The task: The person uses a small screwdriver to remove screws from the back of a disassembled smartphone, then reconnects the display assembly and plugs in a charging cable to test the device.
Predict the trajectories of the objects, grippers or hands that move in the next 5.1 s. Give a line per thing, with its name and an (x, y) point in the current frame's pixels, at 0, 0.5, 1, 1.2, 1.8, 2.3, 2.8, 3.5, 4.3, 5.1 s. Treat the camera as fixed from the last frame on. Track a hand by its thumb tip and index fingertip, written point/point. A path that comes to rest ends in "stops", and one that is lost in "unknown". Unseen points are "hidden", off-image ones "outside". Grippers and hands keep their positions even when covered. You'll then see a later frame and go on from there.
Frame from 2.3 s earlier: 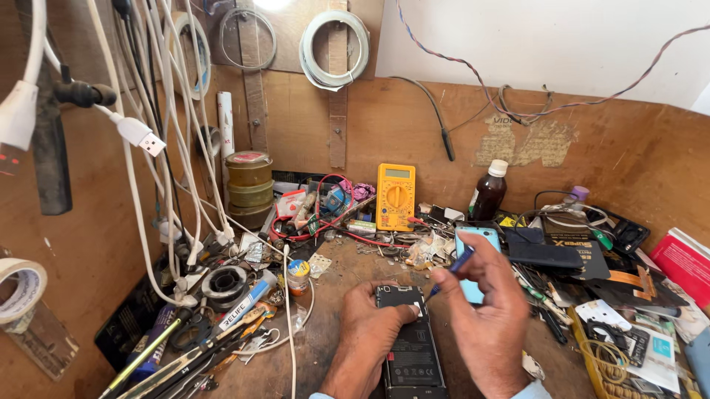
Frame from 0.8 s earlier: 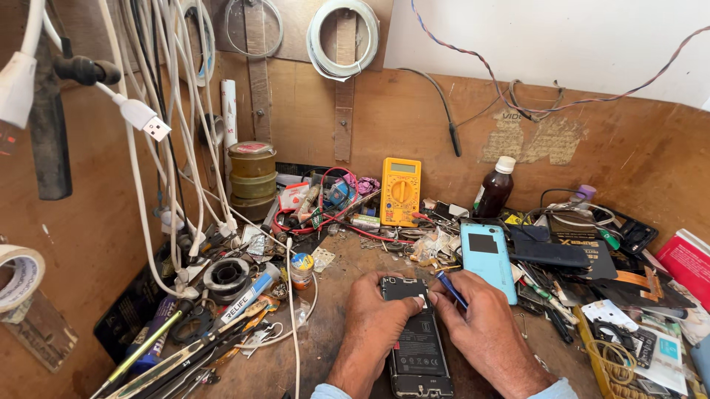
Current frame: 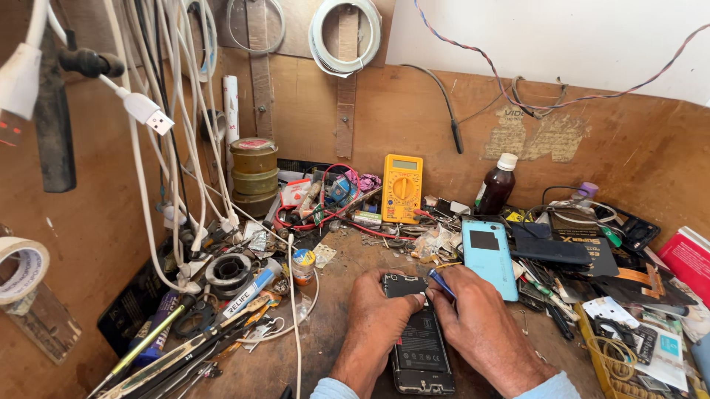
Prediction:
blue precision screwdriver: (443, 285) (438, 284) (454, 287) (455, 290) (503, 246) (485, 245) (469, 247) (462, 248) (455, 252) (450, 242)
right hand: (433, 294)/(437, 282) (430, 294)/(439, 283) (452, 297)/(458, 286) (451, 298)/(453, 285) (489, 253)/(490, 249) (483, 241)/(511, 212) (468, 244)/(494, 215) (451, 251)/(479, 207) (449, 255)/(482, 213) (441, 250)/(476, 204)

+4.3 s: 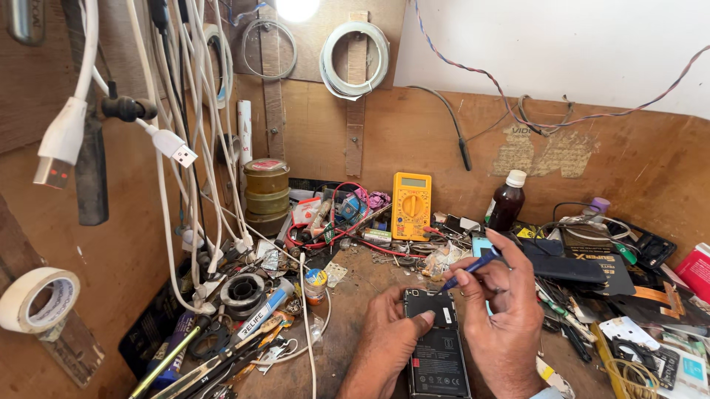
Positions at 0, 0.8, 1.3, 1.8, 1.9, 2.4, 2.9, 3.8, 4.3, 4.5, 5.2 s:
blue precision screwdriver: (467, 272) (462, 262) (466, 257) (443, 259) (441, 260) (429, 261) stops
left hand: (431, 316)/(429, 295) (432, 318)/(431, 297) (433, 317)/(432, 297) (435, 319)/(432, 295) (435, 319)/(431, 297) (440, 319)/(428, 305) (439, 317)/(432, 292) (439, 324)/(433, 300) (425, 329)/(425, 304) (434, 326)/(428, 302) (441, 322)/(434, 304)
right hand: (462, 274)/(494, 232) (453, 269)/(487, 223) (456, 259)/(488, 217) (435, 260)/(465, 220) (433, 263)/(462, 222) (414, 271)/(434, 223) (419, 273)/(434, 226) (414, 278)/(432, 229) (407, 274)/(429, 224) (409, 275)/(430, 226) (420, 271)/(436, 221)

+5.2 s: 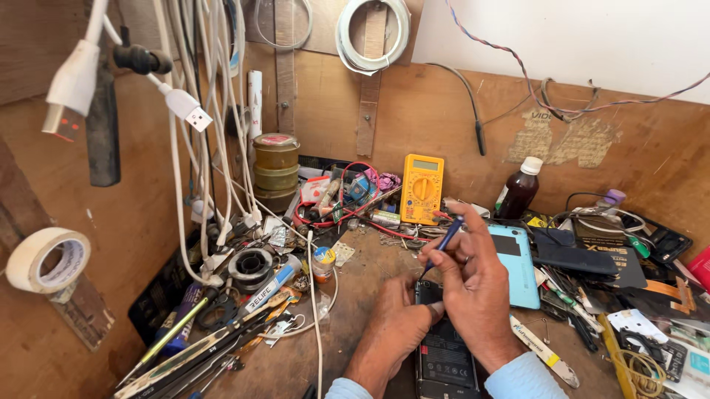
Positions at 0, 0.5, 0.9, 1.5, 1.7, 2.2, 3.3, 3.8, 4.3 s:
right hand: (429, 254)/(449, 204) (429, 249)/(450, 206) (435, 243)/(450, 212) (446, 240)/(458, 202) (436, 239)/(455, 205) (439, 240)/(457, 203) (432, 245)/(449, 205) (438, 244)/(462, 195) (432, 253)/(434, 241)

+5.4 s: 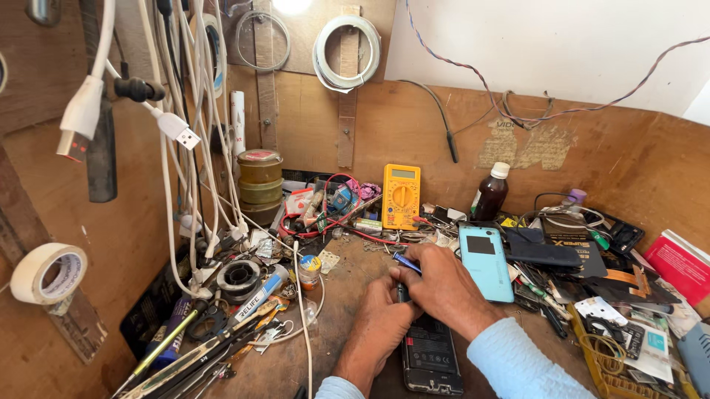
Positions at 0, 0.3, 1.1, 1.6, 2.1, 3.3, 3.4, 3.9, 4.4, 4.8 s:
blue precision screwdriver: (408, 264) (408, 266) (464, 293) (472, 291) (505, 268) (436, 311) (436, 312) (430, 311) (437, 308) (441, 310)
disassembled black smartphone: (427, 339) (429, 340) (425, 336) (424, 336) (424, 332) (409, 310) stops
black motherboard cover plate: (417, 290) (417, 290) (417, 290) (417, 290) (417, 290) (417, 290) (417, 290) (402, 271) stops
left hand: (425, 301)/(416, 287) (414, 305)/(415, 290) (421, 308)/(418, 289) (409, 320)/(417, 285) (413, 315)/(408, 277) (397, 299)/(381, 254) (396, 298)/(380, 255) (395, 297)/(384, 254) (395, 296)/(390, 255) (394, 292)/(384, 256)
right hand: (397, 270)/(408, 268) (399, 272)/(409, 263) (451, 295)/(462, 290) (455, 287)/(469, 299) (490, 262)/(484, 266) (418, 307)/(425, 294) (417, 307)/(424, 294) (414, 306)/(420, 291) (424, 301)/(424, 289) (423, 300)/(431, 289)

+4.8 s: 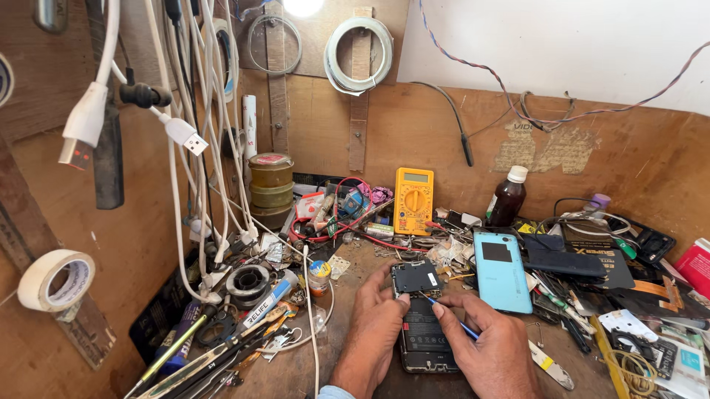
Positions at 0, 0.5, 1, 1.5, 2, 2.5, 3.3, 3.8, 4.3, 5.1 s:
blue precision screwdriver: (455, 319) (482, 279) (471, 275) (455, 283) (486, 279) (502, 296) (493, 300) stops
black motherboard cover plate: (416, 277) (418, 278) (418, 278) (421, 282) (451, 274) (473, 298) (466, 300) stops
left hand: (406, 299)/(396, 262) (407, 300)/(397, 261) (409, 301)/(400, 262) (412, 303)/(407, 264) (413, 298)/(413, 275) (411, 297)/(411, 274) (410, 295)/(410, 276) (399, 284)/(412, 276) (399, 286)/(407, 276) (404, 289)/(408, 276)
right hand: (437, 308)/(445, 297) (477, 287)/(482, 291) (450, 282)/(455, 275) (423, 296)/(441, 263) (447, 286)/(475, 261) (467, 308)/(499, 284) (472, 298)/(488, 291) (471, 297)/(484, 294) stops

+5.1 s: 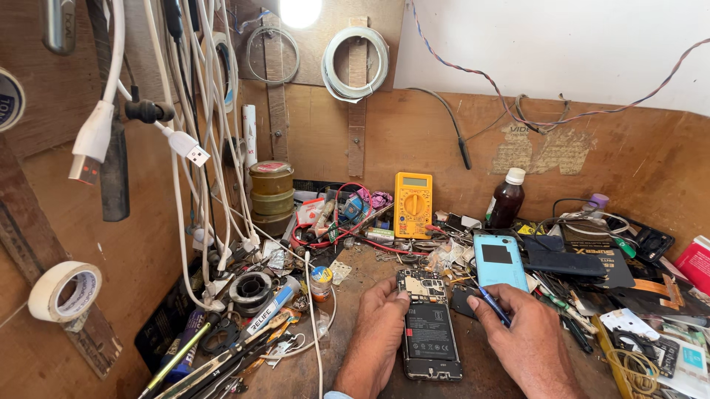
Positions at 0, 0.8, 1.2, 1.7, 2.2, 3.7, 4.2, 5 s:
blue precision screwdriver: (491, 304) (493, 303) (496, 296) (495, 273) (457, 284) (455, 291) stops
left hand: (405, 293)/(410, 280) (407, 295)/(410, 279) (419, 305)/(412, 278) (415, 308)/(407, 277) (414, 312)/(413, 281) (418, 315)/(424, 279) stops
right hand: (472, 301)/(483, 298) (474, 302)/(486, 300) (484, 294)/(492, 295) (468, 275)/(467, 279) (435, 288)/(431, 298) (435, 289)/(434, 294) (434, 292)/(442, 298) (434, 290)/(436, 296)

